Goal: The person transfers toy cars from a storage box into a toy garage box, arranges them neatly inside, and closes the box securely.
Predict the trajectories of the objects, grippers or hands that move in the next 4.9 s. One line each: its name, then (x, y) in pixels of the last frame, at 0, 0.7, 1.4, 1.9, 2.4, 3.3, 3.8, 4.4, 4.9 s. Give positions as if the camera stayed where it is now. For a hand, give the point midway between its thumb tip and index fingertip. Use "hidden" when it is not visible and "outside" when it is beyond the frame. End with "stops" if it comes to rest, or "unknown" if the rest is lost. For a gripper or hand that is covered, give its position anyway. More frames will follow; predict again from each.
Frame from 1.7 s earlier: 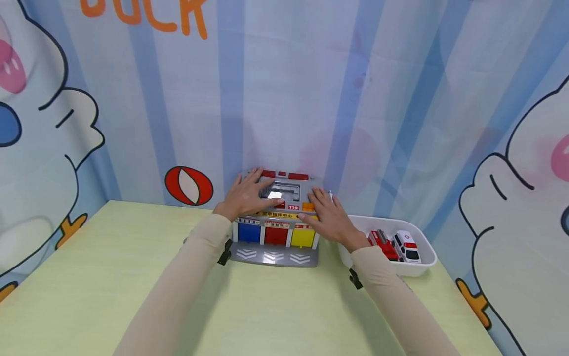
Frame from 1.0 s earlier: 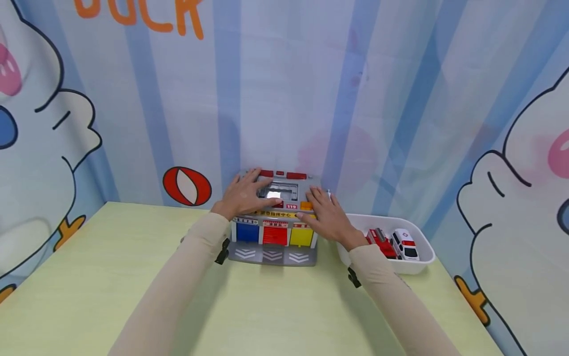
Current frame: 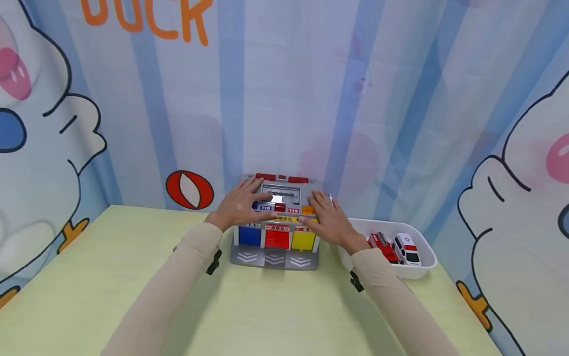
red toy fire truck: (383, 247) (383, 247) (383, 247) (383, 247) (383, 247) (376, 249) (371, 250) stops
right hand: (302, 205) (302, 205) (321, 210) (341, 222) (359, 240) (368, 249) (361, 253) stops

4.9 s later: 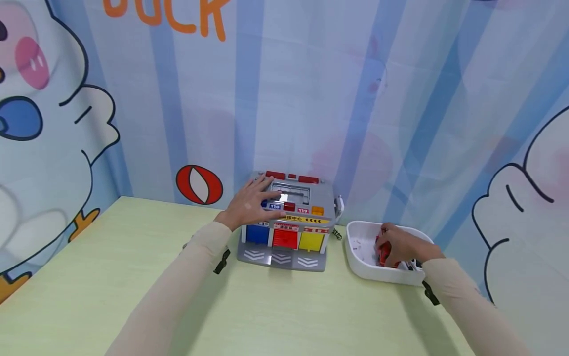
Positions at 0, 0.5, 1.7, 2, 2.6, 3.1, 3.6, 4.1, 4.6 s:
red toy fire truck: (385, 252) (388, 247) (371, 256) (363, 261) (344, 267) (326, 271) (309, 274) (296, 273) (287, 273)
right hand: (369, 254) (372, 249) (361, 263) (354, 266) (337, 273) (320, 278) (304, 280) (290, 277) (280, 276)

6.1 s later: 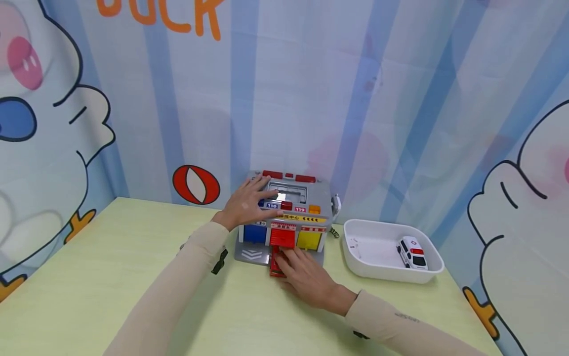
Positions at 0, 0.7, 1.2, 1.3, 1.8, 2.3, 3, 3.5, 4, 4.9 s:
red toy fire truck: (277, 263) (278, 258) (278, 256) (278, 256) (278, 253) (278, 251) (278, 248) hidden hidden hidden
right hand: (277, 265) (278, 267) (279, 265) (280, 265) (283, 265) (279, 266) (277, 263) (279, 259) (282, 258) (289, 250)

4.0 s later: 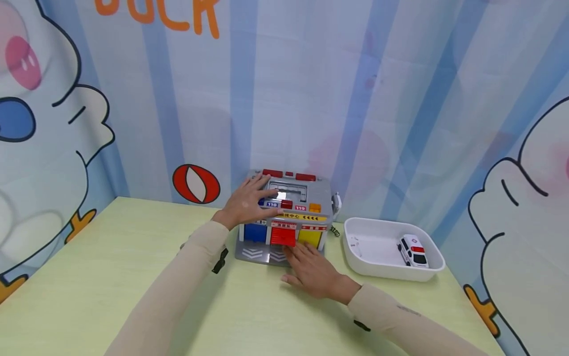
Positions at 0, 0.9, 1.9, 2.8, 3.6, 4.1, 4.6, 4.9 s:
right hand: (282, 257) (290, 248) (274, 260) (273, 257) (273, 257) (275, 256) (286, 253) (293, 248)

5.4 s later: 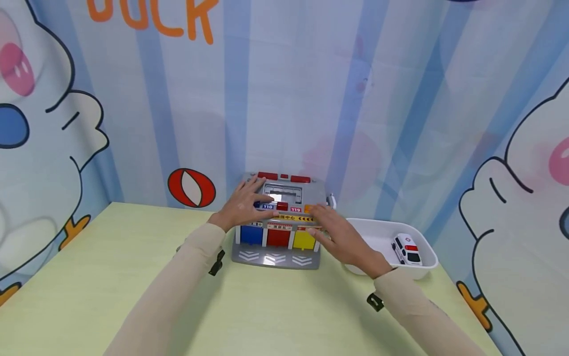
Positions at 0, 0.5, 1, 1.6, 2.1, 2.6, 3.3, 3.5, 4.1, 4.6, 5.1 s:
right hand: (306, 218) (308, 198) (308, 196) (307, 197) (306, 198) (306, 197) (319, 201) (328, 206) (357, 224) (376, 240) (383, 249)

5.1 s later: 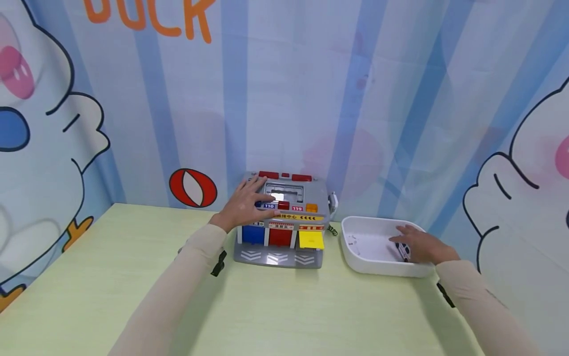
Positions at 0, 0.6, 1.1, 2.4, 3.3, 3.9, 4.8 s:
white toy ambulance: (406, 249) (406, 249) (402, 248) (397, 244) (391, 232) (370, 237) (343, 259)
right hand: (386, 247) (388, 245) (383, 249) (381, 247) (375, 237) (358, 242) (337, 265)

